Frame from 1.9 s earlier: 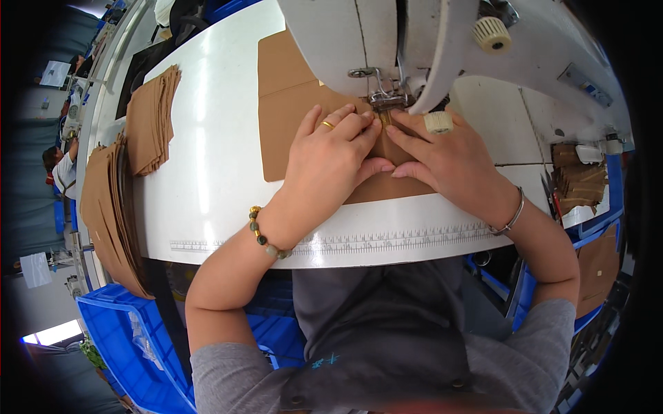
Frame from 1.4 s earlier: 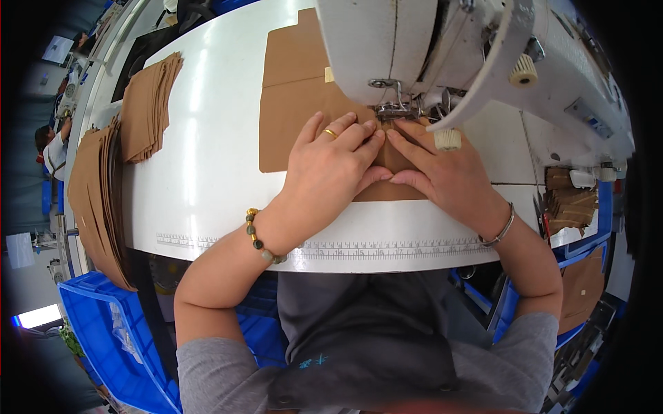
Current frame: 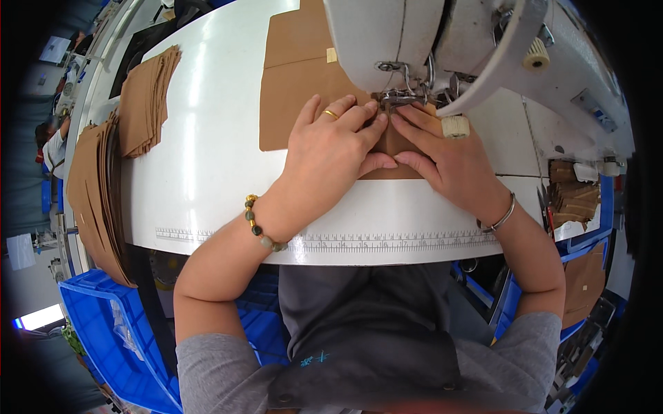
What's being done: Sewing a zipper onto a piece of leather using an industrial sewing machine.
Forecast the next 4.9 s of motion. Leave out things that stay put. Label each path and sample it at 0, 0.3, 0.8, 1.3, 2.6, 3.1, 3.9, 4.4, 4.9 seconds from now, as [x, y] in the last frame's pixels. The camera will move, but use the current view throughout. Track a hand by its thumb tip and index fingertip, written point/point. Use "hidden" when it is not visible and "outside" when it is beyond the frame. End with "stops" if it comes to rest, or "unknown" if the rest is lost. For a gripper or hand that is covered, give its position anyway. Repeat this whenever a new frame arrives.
brown leather panel with zipper: [344, 89] [343, 86] [344, 85] [344, 83] [446, 140] [449, 134] [482, 145] [463, 145] [457, 144]
left hand: [388, 164]/[381, 117] [389, 161]/[381, 116] [388, 161]/[380, 117] [386, 154]/[379, 117] [377, 164]/[376, 131] [402, 149]/[420, 122] [430, 164]/[444, 135] [377, 160]/[400, 132] [384, 174]/[399, 142]
right hand: [401, 159]/[397, 118] [401, 157]/[397, 117] [401, 157]/[397, 118] [421, 128]/[420, 106] unknown

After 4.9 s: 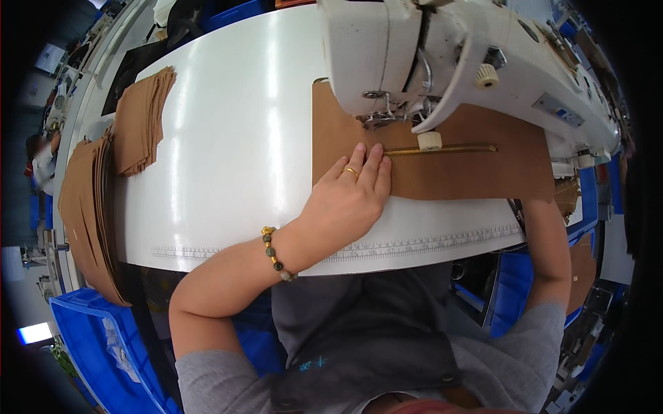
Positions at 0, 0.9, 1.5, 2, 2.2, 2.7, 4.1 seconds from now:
brown leather panel with zipper: [435, 157] [395, 142] [389, 141] [396, 139] [397, 135] [398, 135] [419, 135]
left hand: [369, 188]/[382, 159] [349, 172]/[366, 151] [350, 165]/[366, 140] [355, 162]/[368, 139] [357, 161]/[368, 138] [356, 161]/[367, 139] [363, 178]/[358, 146]
right hand: [477, 152]/[480, 146] [404, 193]/[403, 158] [405, 193]/[406, 144] unknown

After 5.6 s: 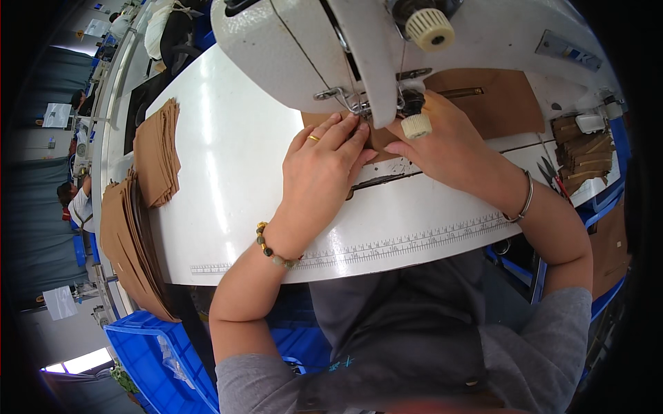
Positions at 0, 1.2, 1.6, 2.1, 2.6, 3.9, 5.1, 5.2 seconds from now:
brown leather panel with zipper: [435, 109] [423, 204] [424, 206] [421, 207] [420, 207] [412, 185] [438, 173] [439, 171]
left hand: [369, 152]/[361, 130] [375, 175]/[363, 134] [375, 183]/[364, 136] [379, 195]/[368, 137] [381, 194]/[370, 137] [376, 263]/[382, 250] [402, 261]/[397, 249] [403, 262]/[396, 248]
right hand: [391, 153]/[393, 126] [397, 185]/[391, 140] [396, 181]/[395, 134] [396, 202]/[390, 134] [398, 200]/[388, 132] [443, 278]/[418, 245] [478, 177]/[467, 143] [478, 167]/[469, 133]

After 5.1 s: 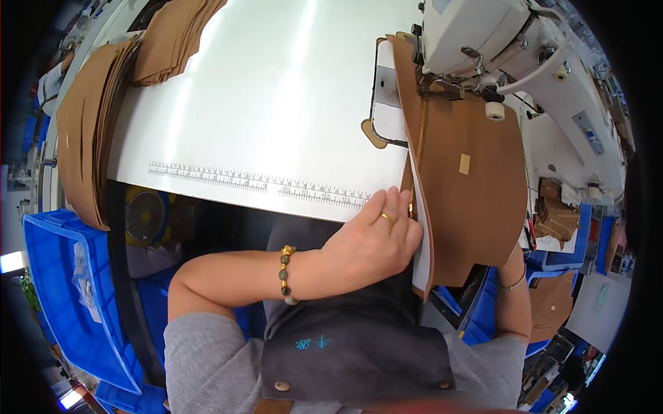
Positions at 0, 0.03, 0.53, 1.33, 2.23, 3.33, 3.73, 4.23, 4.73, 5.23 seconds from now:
brown leather panel with zipper: [456, 166] [457, 165] [456, 167] [436, 175] [432, 171] [435, 166] [435, 155] [433, 151] [434, 139] [437, 139]
left hand: [396, 231]/[397, 216] [397, 231]/[397, 215] [395, 234]/[397, 216] [368, 254]/[387, 230] [377, 220]/[401, 164] [388, 204]/[410, 133] [396, 173]/[410, 105] [399, 164]/[411, 108] [401, 155]/[410, 99] [391, 183]/[407, 124]
right hand: [482, 185]/[480, 158] [484, 178]/[484, 151] [487, 159]/[489, 138] [408, 245]/[413, 212] [404, 254]/[409, 210] [407, 210]/[419, 150] [410, 176]/[420, 122] [411, 168]/[421, 115] [412, 157]/[423, 107] [414, 176]/[423, 135]

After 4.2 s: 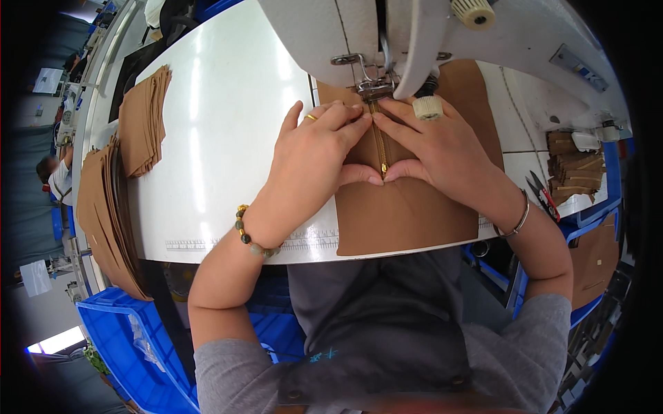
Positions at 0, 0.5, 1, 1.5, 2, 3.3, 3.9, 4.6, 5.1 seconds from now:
brown leather panel with zipper: [406, 153] [404, 140] [405, 140] [408, 141] [404, 128] [403, 113] [396, 107] [395, 104] [393, 102]
left hand: [374, 181]/[367, 116] [373, 171]/[363, 106] [372, 203]/[366, 138] [376, 206]/[373, 146] [377, 174]/[367, 119] [378, 176]/[370, 129] [377, 167]/[367, 122] [379, 160]/[367, 117] [376, 150]/[367, 114]
right hand: [389, 179]/[381, 119] [386, 167]/[380, 110] [392, 188]/[389, 142] [394, 188]/[386, 140] [389, 159]/[385, 121] [393, 169]/[383, 130] [404, 127]/[394, 111] [388, 147]/[386, 112] [388, 138]/[388, 109]

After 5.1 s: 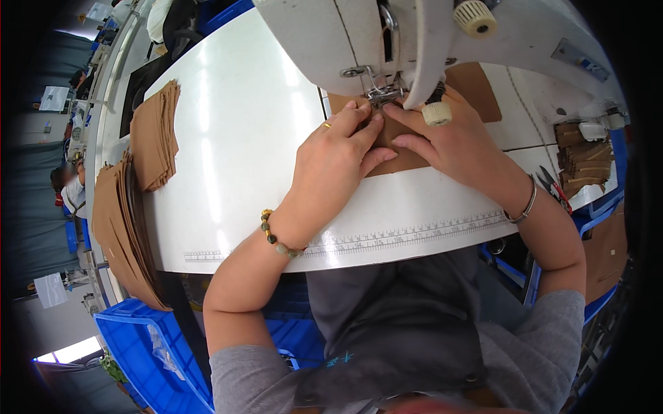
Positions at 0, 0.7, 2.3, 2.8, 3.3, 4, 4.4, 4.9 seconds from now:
brown leather panel with zipper: [402, 106] [402, 106] [442, 152] [439, 152] [436, 147] [437, 142] stops
left hand: [388, 154]/[377, 119] [388, 150]/[378, 115] [397, 175]/[379, 129] [396, 173]/[380, 127] [393, 164]/[376, 119] stops

